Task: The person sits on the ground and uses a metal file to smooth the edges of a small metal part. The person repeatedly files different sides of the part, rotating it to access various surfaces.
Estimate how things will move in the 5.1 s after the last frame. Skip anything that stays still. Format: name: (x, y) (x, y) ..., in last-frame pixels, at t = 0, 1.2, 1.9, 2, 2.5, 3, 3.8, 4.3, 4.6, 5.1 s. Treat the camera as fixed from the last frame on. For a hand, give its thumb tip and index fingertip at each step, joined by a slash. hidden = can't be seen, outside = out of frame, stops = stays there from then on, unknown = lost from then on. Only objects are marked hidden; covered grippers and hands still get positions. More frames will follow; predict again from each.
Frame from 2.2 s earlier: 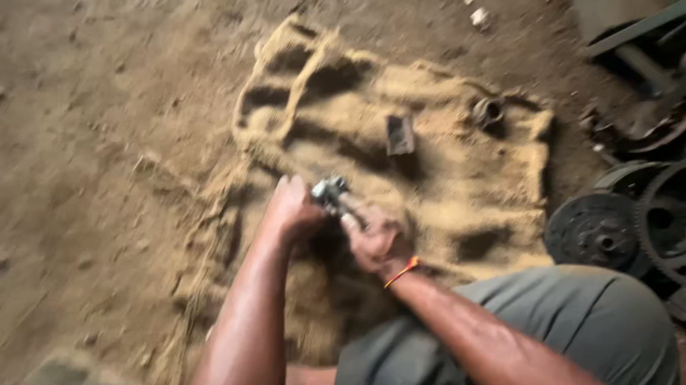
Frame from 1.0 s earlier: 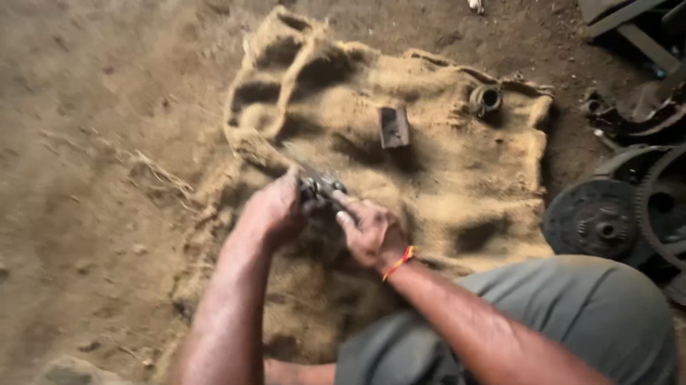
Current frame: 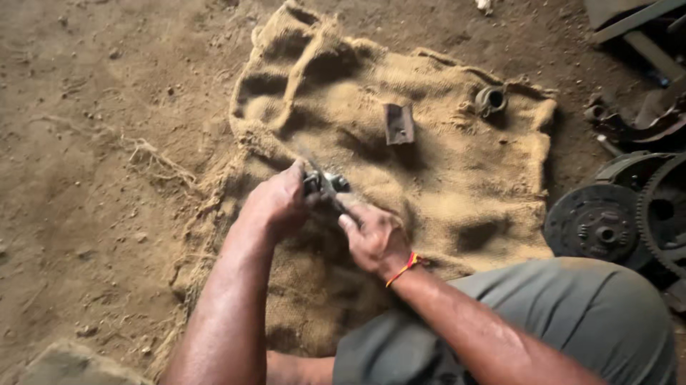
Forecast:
long flat metal file blade: (337, 202) (334, 195) (341, 193) (331, 202) (327, 190) (331, 207) (333, 202) (327, 194) (335, 190) (344, 184)
left hand: (314, 198)/(300, 172) (311, 195)/(296, 171) (313, 199)/(297, 166) (312, 194)/(301, 169) (305, 208)/(298, 185) (309, 202)/(301, 175) (304, 186)/(296, 155) (317, 211)/(294, 168) (307, 197)/(289, 159) (312, 215)/(290, 168)
right hand: (344, 217)/(341, 196) (342, 212)/(337, 190) (344, 204)/(343, 193) (338, 218)/(333, 198) (338, 214)/(334, 193) (337, 221)/(332, 199) (342, 217)/(336, 195) (337, 210)/(336, 197) (343, 205)/(341, 191) (349, 199)/(350, 188)

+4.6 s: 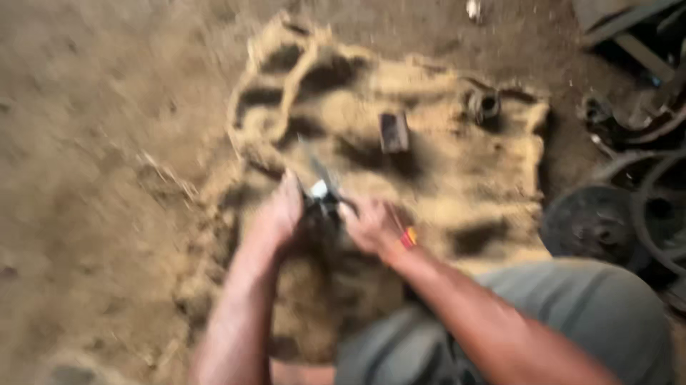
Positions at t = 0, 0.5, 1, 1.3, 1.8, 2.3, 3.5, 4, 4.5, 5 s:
long flat metal file blade: (334, 194) (344, 188) (325, 209) (324, 210) (320, 200) (321, 208) (318, 209) (338, 191) (318, 205) (318, 203)
left hand: (308, 200)/(289, 163) (313, 218)/(290, 172) (324, 232)/(277, 188) (316, 216)/(275, 187) (326, 212)/(273, 183) (325, 220)/(276, 188) (323, 220)/(275, 189) (328, 220)/(274, 192) (318, 214)/(274, 185) (323, 216)/(276, 187)
right hand: (343, 208)/(341, 194) (348, 203)/(350, 192) (340, 232)/(336, 211) (340, 231)/(337, 212) (331, 210)/(325, 196) (335, 226)/(330, 205) (333, 226)/(329, 206) (346, 203)/(342, 187) (333, 218)/(329, 201) (331, 218)/(328, 198)

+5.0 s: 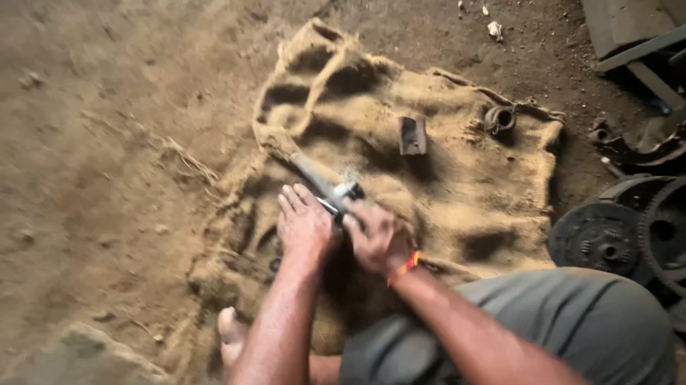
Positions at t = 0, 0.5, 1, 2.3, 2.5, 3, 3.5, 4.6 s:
small silver metal part with black flange and rod: (333, 203) (334, 211) (328, 209) (318, 200) (318, 202) (315, 193) (346, 189) (314, 200)
long flat metal file blade: (339, 203) (344, 195) (377, 185) (340, 200) (334, 206) (378, 171) (383, 176) (383, 176)
left hand: (337, 219)/(295, 188) (337, 216)/(292, 188) (338, 224)/(304, 200) (333, 216)/(299, 199) (331, 217)/(297, 199) (318, 195)/(311, 198) (335, 177)/(350, 192) (265, 176)/(294, 178)
right hand: (349, 220)/(346, 201) (351, 206)/(349, 192) (385, 201)/(379, 188) (357, 214)/(353, 209) (351, 219)/(348, 210) (385, 186)/(387, 162) (353, 264)/(398, 175) (351, 242)/(338, 219)

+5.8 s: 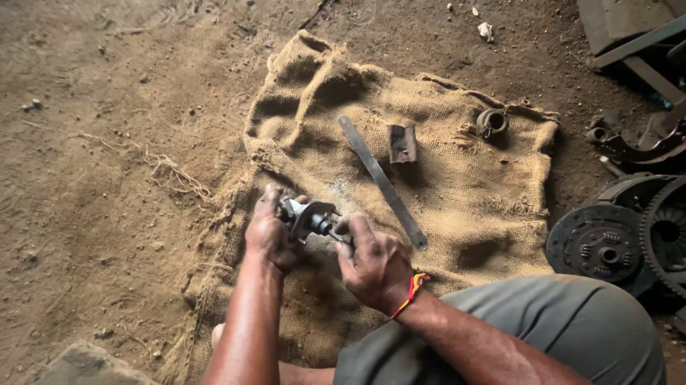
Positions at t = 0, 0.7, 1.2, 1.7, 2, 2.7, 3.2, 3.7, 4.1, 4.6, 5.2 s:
small silver metal part with black flange and rod: (307, 218) (304, 229) (305, 232) (303, 231) (298, 233) (296, 234) (300, 232) (301, 232) (302, 235) (305, 230) (300, 225)
left hand: (266, 189)/(282, 191) (269, 203)/(291, 208) (276, 202)/(296, 207) (275, 202)/(299, 206) (275, 202)/(295, 212) (273, 201)/(296, 205) (276, 198)/(296, 205) (277, 199)/(297, 205) (279, 199)/(300, 206) (283, 198)/(302, 208) (278, 195)/(296, 203)
right hand: (343, 244)/(344, 227) (327, 266)/(310, 227) (325, 269)/(306, 236) (305, 265)/(305, 230) (295, 281)/(297, 240) (298, 286)/(295, 233) (295, 289)/(289, 239) (296, 290)/(291, 249) (298, 294)/(299, 264) (296, 288)/(296, 252) (296, 284)/(300, 255)

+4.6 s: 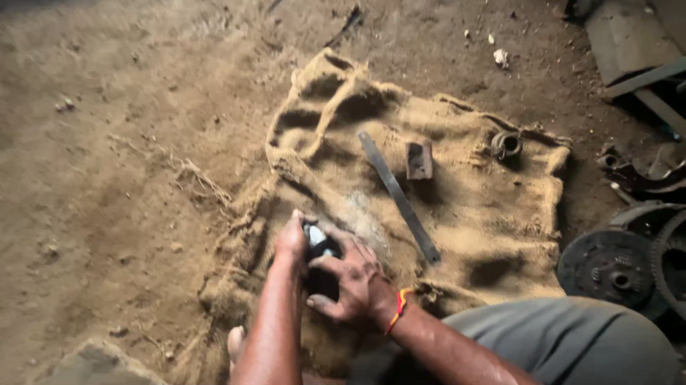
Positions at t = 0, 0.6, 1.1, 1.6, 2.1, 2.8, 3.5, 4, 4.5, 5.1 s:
small silver metal part with black flange and rod: (319, 244) (316, 238) (319, 242) (333, 250) (335, 241) (355, 255) (336, 241) stops
long flat metal file blade: (398, 196) (398, 196) (398, 196) (398, 196) (424, 208) (415, 203) (389, 187) (376, 234) (375, 229) (374, 229)
left hand: (297, 211)/(315, 221) (292, 208)/(310, 217) (295, 205)/(315, 217) (311, 203)/(318, 209) (354, 250)/(303, 251) (367, 271)/(338, 258) (353, 259)/(321, 239) (358, 261)/(319, 241) stops
right hand: (312, 301)/(313, 264) (312, 296)/(317, 268) (314, 286)/(321, 264) (396, 249)/(397, 216) (430, 230)/(431, 222) (417, 212)/(422, 200) (391, 195)/(392, 191) (353, 230)/(358, 217) (352, 227)/(359, 211) (351, 227)/(355, 215)

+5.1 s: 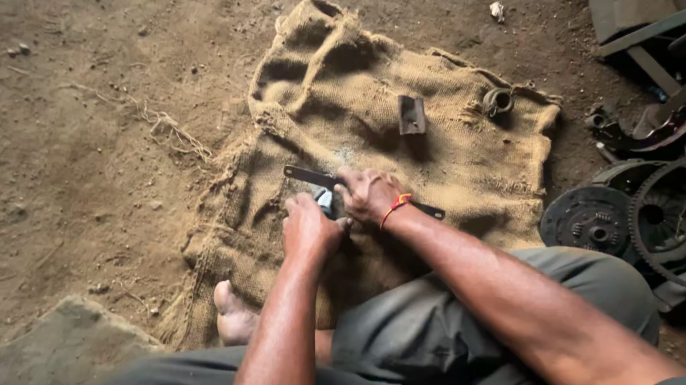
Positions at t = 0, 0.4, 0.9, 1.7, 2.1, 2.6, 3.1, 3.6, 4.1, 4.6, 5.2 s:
long flat metal file blade: (359, 190) (354, 193) (353, 199) (355, 197) (358, 198) (361, 199) (355, 213) (372, 195) (360, 200) (354, 215) (359, 206)
left hand: (348, 222)/(306, 203) (344, 220)/(301, 202) (347, 224)/(307, 206) (349, 224)/(309, 207) (349, 227)/(307, 205) (351, 223)/(299, 200) (347, 210)/(298, 197) (349, 224)/(292, 198) (349, 224)/(298, 197) (345, 224)/(292, 194) (344, 225)/(292, 193)
right hand: (337, 188)/(340, 177) (340, 193)/(342, 184) (338, 198)/(341, 185) (343, 197)/(345, 189) (342, 194)/(346, 183) (341, 193)/(347, 187) (342, 213)/(346, 200) (365, 189)/(367, 182) (344, 196)/(335, 175) (347, 216)/(337, 192) (341, 204)/(334, 183)

